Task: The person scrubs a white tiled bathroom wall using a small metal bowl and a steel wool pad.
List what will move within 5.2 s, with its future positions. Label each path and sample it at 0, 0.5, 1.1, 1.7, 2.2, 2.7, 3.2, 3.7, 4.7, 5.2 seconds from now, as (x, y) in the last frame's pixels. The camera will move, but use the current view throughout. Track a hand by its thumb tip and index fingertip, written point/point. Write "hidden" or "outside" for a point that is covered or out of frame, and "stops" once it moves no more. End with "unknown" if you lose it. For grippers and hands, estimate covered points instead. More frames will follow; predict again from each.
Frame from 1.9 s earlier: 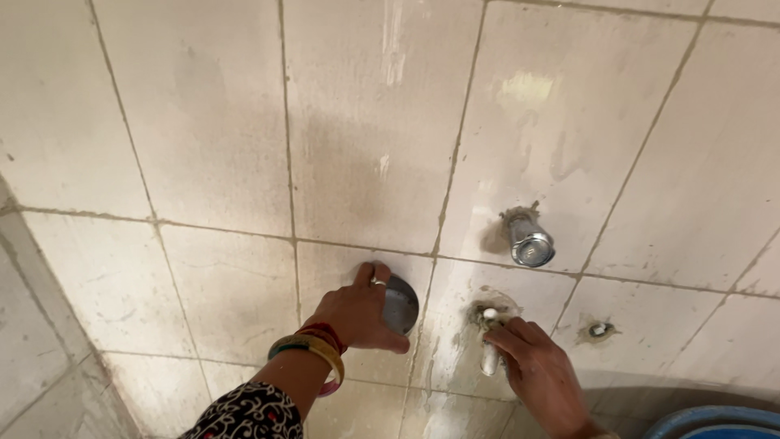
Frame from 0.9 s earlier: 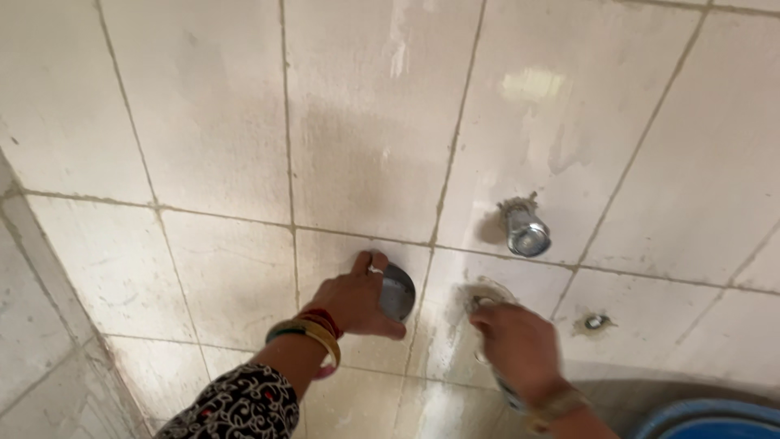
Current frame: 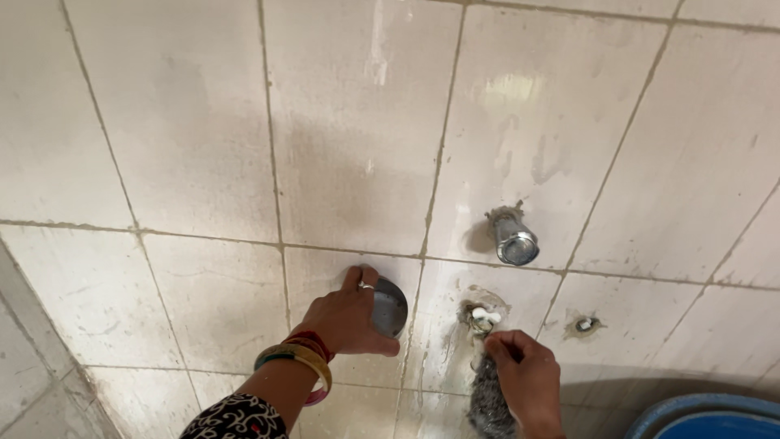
steel wool pad: (490, 400) (475, 395) (471, 399) (463, 383) (464, 386) (452, 393) (458, 396) (465, 383) (481, 343) (464, 340)
right hand: (494, 345)/(492, 348) (488, 340)/(486, 342) (488, 342)/(482, 347) (485, 336)/(486, 337) (475, 341)/(460, 357) (466, 351)/(474, 372) (465, 344)/(481, 359) (487, 341)/(482, 370) (481, 337)/(483, 327) (469, 332)/(469, 321)

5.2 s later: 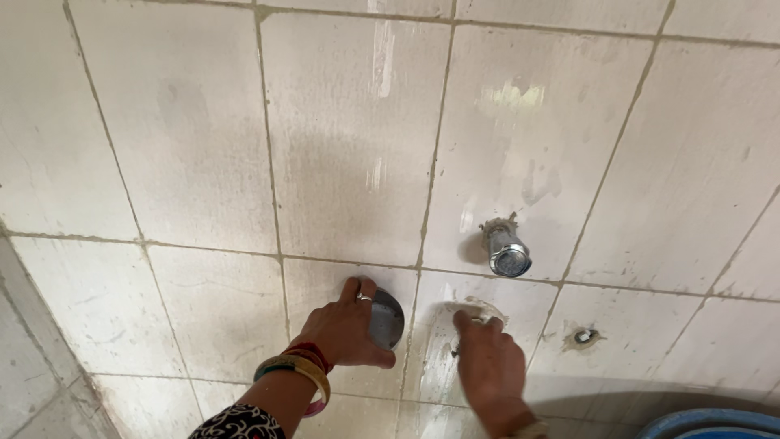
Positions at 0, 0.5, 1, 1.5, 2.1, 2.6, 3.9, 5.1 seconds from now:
steel wool pad: (461, 349) (480, 372) (501, 396) (468, 393) (475, 395) (481, 397) (468, 396) (480, 341)
right hand: (466, 341)/(467, 330) (468, 337)/(462, 327) (482, 343)/(495, 348) (472, 348)/(466, 331) (469, 343)/(461, 334) (478, 343)/(488, 341) (466, 335)/(480, 342) (465, 323)/(467, 308)

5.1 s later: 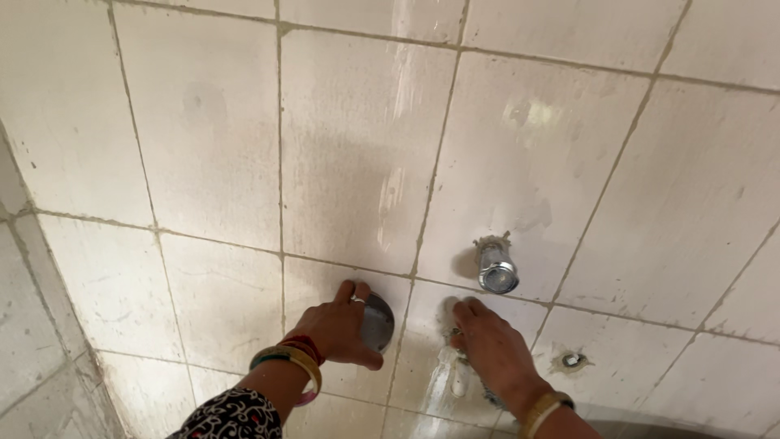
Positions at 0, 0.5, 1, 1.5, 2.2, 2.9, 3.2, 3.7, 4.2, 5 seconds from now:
steel wool pad: (469, 354) (527, 396) (476, 348) (460, 341) (474, 259) (489, 234) (493, 242) (509, 287) (493, 253) (506, 278)
left hand: (372, 369)/(357, 298) (372, 368)/(358, 290) (374, 371)/(355, 307) (375, 368)/(354, 319) (377, 371)/(354, 314) (375, 368)/(356, 311) (373, 371)/(356, 309) (371, 370)/(355, 306) (374, 368)/(357, 314) (373, 366)/(355, 315)
right hand: (456, 335)/(459, 321) (477, 342)/(479, 334) (466, 305)/(473, 302) (456, 353)/(465, 322) (461, 266)/(469, 266) (500, 229)/(513, 220) (470, 265)/(496, 246) (470, 255)/(475, 267) (481, 245)/(483, 248) (498, 284)/(514, 245)

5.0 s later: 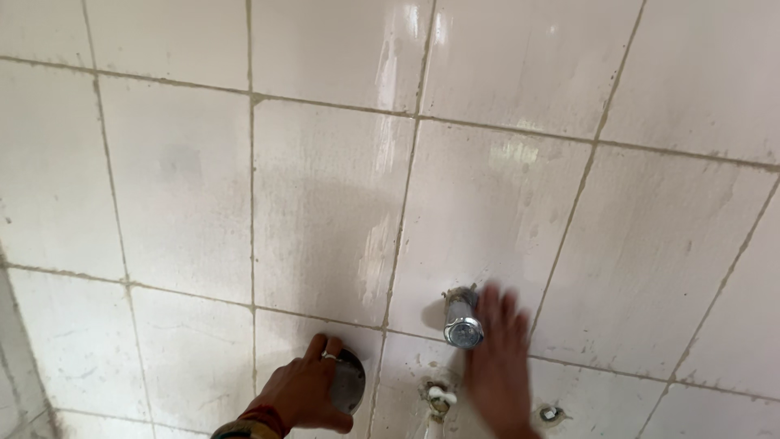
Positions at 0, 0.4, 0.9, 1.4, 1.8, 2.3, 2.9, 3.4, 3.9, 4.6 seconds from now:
steel wool pad: (478, 332) (483, 282) (492, 344) (461, 378) (458, 397) (453, 421) (455, 422) (456, 423) (486, 382) (407, 359)
left hand: (342, 428)/(329, 369) (343, 431)/(330, 367) (343, 430)/(327, 371) (343, 432)/(326, 370) (344, 434)/(329, 365) (343, 434)/(323, 380) (344, 437)/(330, 352) stops
right hand: (470, 337)/(484, 297) (495, 301)/(503, 260) (481, 373)/(474, 354) (466, 383)/(468, 369) (408, 321)/(412, 307) (404, 402)/(402, 391) outside/(450, 435) (467, 435)/(463, 420) (491, 405)/(486, 394) (421, 377)/(419, 374)

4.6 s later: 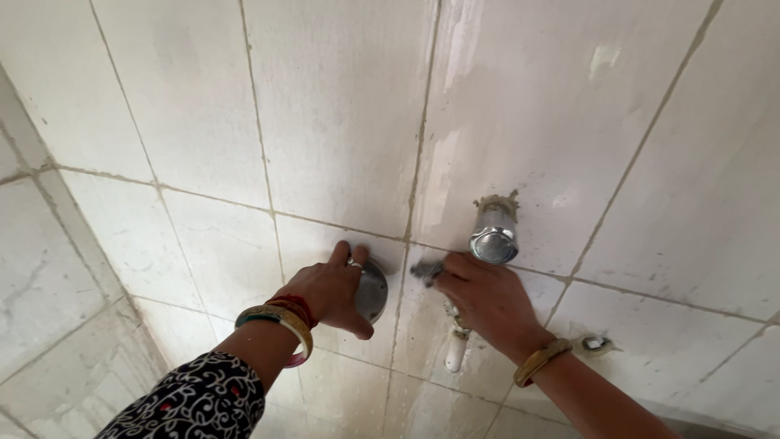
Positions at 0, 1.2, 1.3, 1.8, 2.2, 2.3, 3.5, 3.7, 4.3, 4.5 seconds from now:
steel wool pad: (433, 272) (427, 314) (426, 301) (486, 303) (487, 332) (504, 321) (429, 343) (466, 335) (442, 333) (497, 361)
right hand: (446, 291)/(445, 288) (423, 338)/(426, 321) (447, 333)/(434, 302) (462, 348)/(487, 312) (455, 343)/(494, 333) (467, 338)/(504, 324) (418, 350)/(454, 331) (438, 332)/(479, 329) (422, 325)/(473, 333) (466, 343)/(505, 348)

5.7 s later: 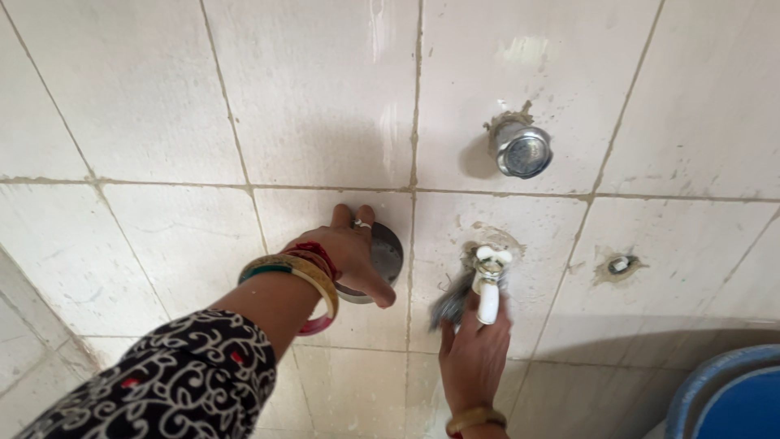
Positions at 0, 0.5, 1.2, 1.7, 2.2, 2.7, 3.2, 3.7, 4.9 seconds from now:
steel wool pad: (456, 301) (458, 326) (510, 336) (508, 338) (523, 346) (531, 293) (515, 280) (534, 278) (517, 270)
right hand: (445, 320)/(478, 292) (453, 346)/(485, 309) (474, 351)/(506, 325) (480, 361)/(504, 331) (495, 362)/(523, 332) (502, 326)/(528, 290) (493, 326)/(517, 280) (522, 309)/(543, 271) (497, 309)/(523, 272)

